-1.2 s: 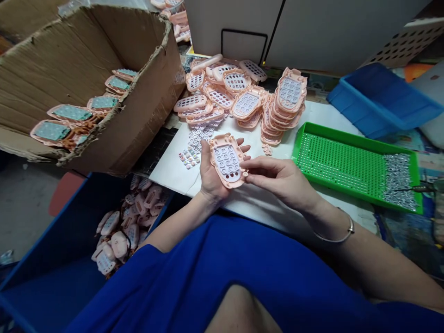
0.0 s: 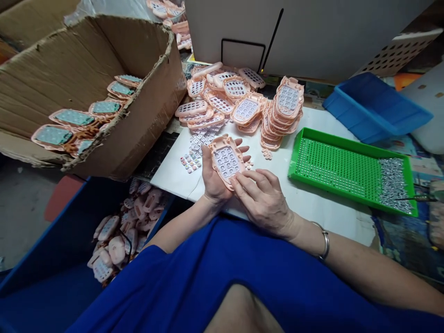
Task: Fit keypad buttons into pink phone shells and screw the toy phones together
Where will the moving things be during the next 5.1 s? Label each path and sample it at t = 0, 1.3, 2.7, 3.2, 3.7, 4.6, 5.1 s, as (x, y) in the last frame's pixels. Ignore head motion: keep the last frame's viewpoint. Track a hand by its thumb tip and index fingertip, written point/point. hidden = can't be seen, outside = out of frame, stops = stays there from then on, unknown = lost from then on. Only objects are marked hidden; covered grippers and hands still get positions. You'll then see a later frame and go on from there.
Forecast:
pink phone shell with white keypad: (228, 163) hidden (252, 105) stops
stack of pink phone shells: (206, 122) (206, 122) (204, 136) (177, 155) (177, 159) (176, 162) (201, 178)
pink phone shell with white face: (191, 109) (191, 109) (191, 109) (191, 109) (188, 116) (189, 119) (208, 182)
left hand: (198, 146)/(232, 134) (219, 133)/(240, 134) (195, 137)/(197, 133) (153, 134)/(174, 127) (149, 140)/(177, 133) (146, 142)/(174, 136) (179, 149)/(207, 152)

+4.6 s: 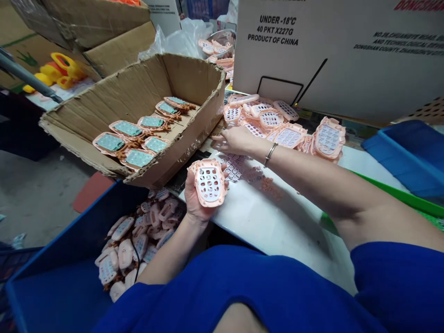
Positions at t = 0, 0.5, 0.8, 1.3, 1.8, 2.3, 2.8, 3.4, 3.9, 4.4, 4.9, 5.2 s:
stack of pink phone shells: (210, 183) (234, 205) (237, 224) (237, 224) (239, 233) (241, 203) (255, 208) (253, 206) (253, 194) (227, 187) (233, 191) (229, 163)
pink phone shell with white face: (223, 142) (249, 217) (252, 238) (245, 235) (246, 244) (255, 213) (273, 229) (274, 225) (288, 137) (289, 134) (293, 135) (293, 135)
pink phone shell with white face: hidden hidden hidden hidden hidden hidden hidden hidden (257, 195) (229, 188) (235, 192) (233, 164)
white keypad button sheet: (220, 184) (220, 184) (220, 184) (220, 184) (216, 181) (255, 207) (270, 221) (271, 219) (287, 135) (290, 132) (294, 133) (294, 133)
left hand: (191, 163)/(213, 160) (220, 176)/(244, 181) (236, 202)/(257, 207) (224, 205)/(252, 202) (226, 220)/(262, 208) (238, 191)/(250, 182) (263, 204)/(271, 197) (254, 195)/(264, 194) (253, 179)/(266, 180) (216, 169)/(235, 166) (227, 175)/(243, 176) (216, 144)/(244, 138)
right hand: (218, 146)/(222, 144) (250, 204)/(232, 212) (266, 240)/(245, 237) (266, 227)/(240, 225) (218, 185)/(208, 177) (263, 200)/(254, 195) (275, 238)/(267, 223) (279, 250)/(266, 231) (286, 144)/(276, 142) (268, 151)/(266, 155) (291, 173)/(281, 172) (310, 187)/(301, 189)

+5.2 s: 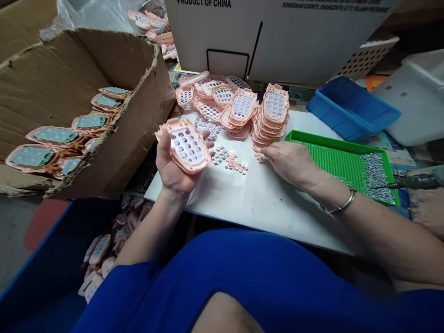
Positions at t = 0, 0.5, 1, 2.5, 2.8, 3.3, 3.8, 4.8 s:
stack of pink phone shells: (185, 148) (187, 114) (191, 117) (191, 117) (184, 114) (184, 115) (186, 116) (211, 127)
pink phone shell with white face: (187, 148) (190, 115) (193, 118) (241, 105) stops
pink phone shell with white face: hidden hidden hidden (193, 117) (186, 113) (184, 114) (187, 115) (213, 125)
white keypad button sheet: hidden hidden (219, 156) (219, 156) (219, 156) (219, 156) (219, 149) (217, 128)
left hand: (161, 130)/(189, 118) (162, 95)/(193, 86) (166, 96)/(196, 85) (171, 96)/(196, 95) (161, 92)/(187, 92) (156, 93)/(185, 86) (161, 95)/(187, 98) (195, 103)/(216, 104)
right hand: (267, 154)/(262, 158) (260, 155)/(259, 158) (255, 165)/(258, 174) (242, 116)/(240, 123) (245, 122)/(242, 126) (230, 141)/(227, 146) (218, 156)/(216, 149) (220, 133)/(212, 127)

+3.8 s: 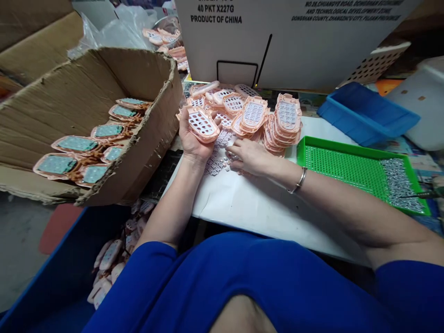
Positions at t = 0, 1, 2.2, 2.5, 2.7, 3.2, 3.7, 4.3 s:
stack of pink phone shells: (201, 124) (227, 135) (232, 138) (229, 139) (220, 131) (223, 133) (229, 136) (227, 138)
pink phone shell with white face: (202, 123) (229, 133) (235, 137) (231, 138) (221, 129) (224, 132) (230, 135) (229, 135)
white keypad button sheet: (231, 155) (234, 135) (235, 135) (231, 136) (220, 128) (224, 129) (230, 132) (229, 133)
small pink button strip: hidden hidden hidden hidden hidden (257, 174) (245, 140) (234, 149)
left hand: (178, 105)/(203, 107) (211, 112)/(233, 112) (218, 117)/(241, 113) (214, 117)/(237, 108) (200, 111)/(229, 105) (201, 113)/(233, 110) (212, 115)/(232, 111) (213, 119)/(234, 117)
right hand: (230, 162)/(228, 155) (237, 140)/(228, 135) (236, 145)/(228, 135) (236, 147)/(228, 139) (254, 153)/(249, 155) (259, 173)/(258, 177) (252, 142)/(240, 144) (237, 146)/(236, 152)

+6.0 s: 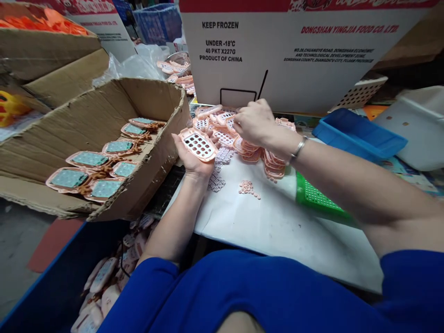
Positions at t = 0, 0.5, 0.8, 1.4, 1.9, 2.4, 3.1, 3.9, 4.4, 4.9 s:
stack of pink phone shells: (198, 145) (204, 147) (205, 147) (209, 144) (213, 146) (233, 173) (224, 189) (241, 193) (222, 202) (218, 202)
pink phone shell with white face: hidden (218, 119) (201, 136) (208, 141) (212, 144) hidden hidden hidden hidden hidden
pink phone shell with white face: hidden hidden hidden (215, 116) (213, 114) (238, 171) (228, 188) (245, 194) (227, 202) (222, 202)
small pink button strip: hidden hidden hidden hidden hidden hidden (254, 193) (251, 207) (233, 215) (228, 214)
left hand: (171, 131)/(202, 127) (180, 131)/(207, 127) (180, 125)/(207, 116) (190, 129)/(215, 125) (195, 129)/(220, 126) (216, 149)/(241, 147) (218, 183)/(228, 165) (242, 194)/(245, 171) (220, 202)/(224, 182) (214, 201)/(219, 179)
right hand: (233, 125)/(240, 131) (208, 115)/(222, 120) (210, 142)/(217, 147) (224, 132)/(214, 119) (221, 115)/(221, 115) (255, 188)/(249, 188) (256, 198)/(256, 202) (259, 207)/(253, 208) (244, 212)/(236, 205) (223, 162)/(218, 167)

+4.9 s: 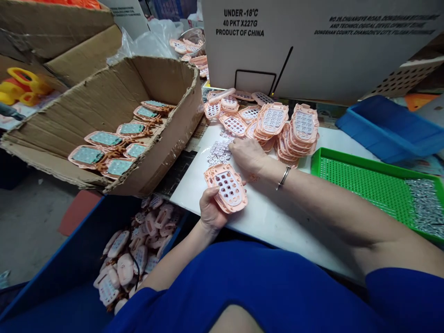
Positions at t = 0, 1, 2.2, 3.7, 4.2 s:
stack of pink phone shells: (225, 188) (240, 190) (237, 188) stops
pink phone shell with white face: (230, 189) (244, 190) (243, 188) stops
small pink button strip: (235, 201) (249, 203) hidden (247, 198) hidden
white keypad button sheet: (228, 146) (246, 178) (240, 182) stops
left hand: (222, 186)/(228, 166) (232, 185)/(237, 166) (240, 192)/(245, 171) (230, 180)/(236, 161) (236, 185)/(238, 162)
right hand: (232, 150)/(227, 155) (256, 178)/(255, 176) (246, 198)/(244, 186) (263, 194)/(249, 178) (249, 200)/(241, 182)

